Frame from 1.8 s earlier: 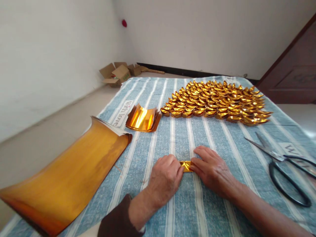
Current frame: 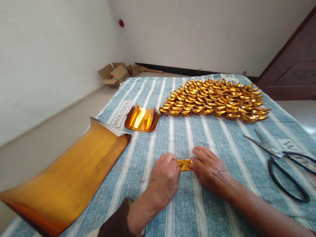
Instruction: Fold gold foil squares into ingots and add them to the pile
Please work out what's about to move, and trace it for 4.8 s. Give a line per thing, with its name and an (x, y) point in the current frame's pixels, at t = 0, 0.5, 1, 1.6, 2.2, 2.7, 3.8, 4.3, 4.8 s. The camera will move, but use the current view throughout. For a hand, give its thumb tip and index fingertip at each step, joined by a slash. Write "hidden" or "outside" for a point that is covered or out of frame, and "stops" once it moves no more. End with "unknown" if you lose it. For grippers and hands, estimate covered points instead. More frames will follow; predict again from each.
left hand: (177, 166)/(179, 173) (177, 167)/(176, 173) (171, 168)/(174, 172) (176, 169)/(181, 173) (175, 168)/(181, 171) (184, 166)/(184, 167) stops
right hand: (192, 163)/(192, 168) (191, 163)/(194, 168) (190, 163)/(194, 168) (191, 163)/(194, 168) (191, 165)/(193, 166) (191, 164)/(191, 163) (195, 165)/(191, 162) (194, 165)/(189, 161) (198, 166)/(193, 159)

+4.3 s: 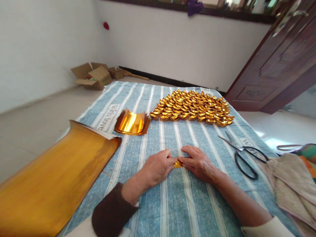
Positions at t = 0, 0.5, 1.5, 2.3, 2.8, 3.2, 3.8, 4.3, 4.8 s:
folded gold foil square: (178, 164) (179, 163) (178, 163) (176, 161) (180, 155) (173, 167) stops
left hand: (173, 166)/(175, 165) (172, 166)/(175, 165) (165, 172)/(174, 170) (168, 166)/(171, 161) (170, 155)/(173, 157) (169, 163)/(172, 165) (172, 175)/(173, 173) (175, 177)/(175, 174) (173, 178)/(174, 174)
right hand: (183, 163)/(179, 161) (186, 164)/(182, 159) (185, 164)/(183, 156) (184, 163)/(183, 157) (188, 157)/(188, 158) (181, 182)/(176, 187) (178, 187)/(172, 188) (178, 179)/(174, 180) (175, 172)/(174, 169)

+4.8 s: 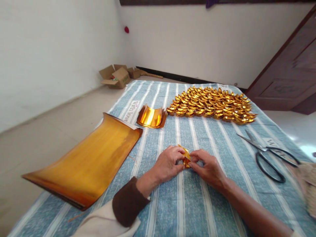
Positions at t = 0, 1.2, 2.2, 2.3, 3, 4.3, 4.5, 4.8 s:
left hand: (188, 167)/(189, 163) (184, 159)/(186, 162) (179, 170)/(185, 166) (181, 167)/(186, 166) (184, 163)/(190, 160) (183, 160)/(187, 162) (183, 160)/(184, 163) (182, 162)/(184, 159)
right hand: (190, 162)/(189, 158) (196, 159)/(197, 162) (192, 170)/(191, 166) (192, 170)/(192, 166) (194, 168)/(193, 165) (198, 159)/(201, 160) (197, 160)/(197, 159) (196, 160)/(195, 159)

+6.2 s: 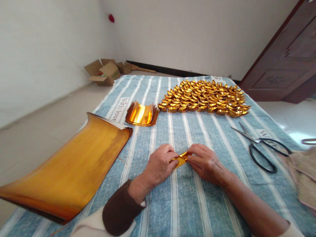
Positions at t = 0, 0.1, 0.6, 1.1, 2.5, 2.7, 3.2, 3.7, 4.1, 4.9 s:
left hand: (176, 160)/(178, 162) (176, 160)/(178, 163) (177, 160)/(178, 162) (177, 160)/(178, 160) (175, 160)/(181, 154) (176, 160)/(181, 153) (176, 159)/(180, 154) (178, 160)/(183, 158) stops
right hand: (190, 159)/(189, 165) (190, 159)/(188, 165) (188, 164)/(188, 168) (187, 164)/(188, 169) (187, 164)/(188, 168) (187, 164)/(189, 168) (188, 165)/(189, 169) (188, 165)/(189, 169) (189, 165)/(189, 169) (193, 155)/(189, 155)

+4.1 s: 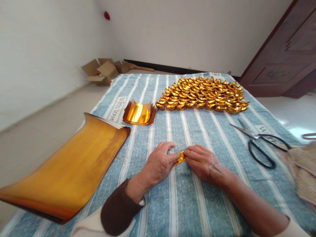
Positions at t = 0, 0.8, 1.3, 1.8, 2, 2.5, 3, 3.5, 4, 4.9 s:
right hand: (187, 162)/(187, 167) (191, 153)/(187, 153) (192, 147)/(191, 149) (193, 148)/(190, 147) (194, 148)/(191, 147) (193, 146)/(191, 147) (193, 146)/(190, 147) (194, 147)/(189, 147) (190, 155)/(185, 154) (191, 154)/(189, 152)

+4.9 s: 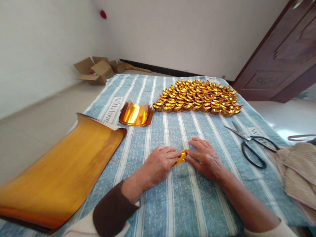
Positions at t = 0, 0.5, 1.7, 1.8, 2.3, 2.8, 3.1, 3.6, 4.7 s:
left hand: (178, 162)/(183, 159) (178, 161)/(183, 159) (178, 163)/(183, 160) (178, 163)/(183, 160) (179, 163)/(182, 160) (179, 162)/(179, 163) (178, 162)/(177, 165) (175, 160)/(174, 165) (169, 160)/(169, 167)

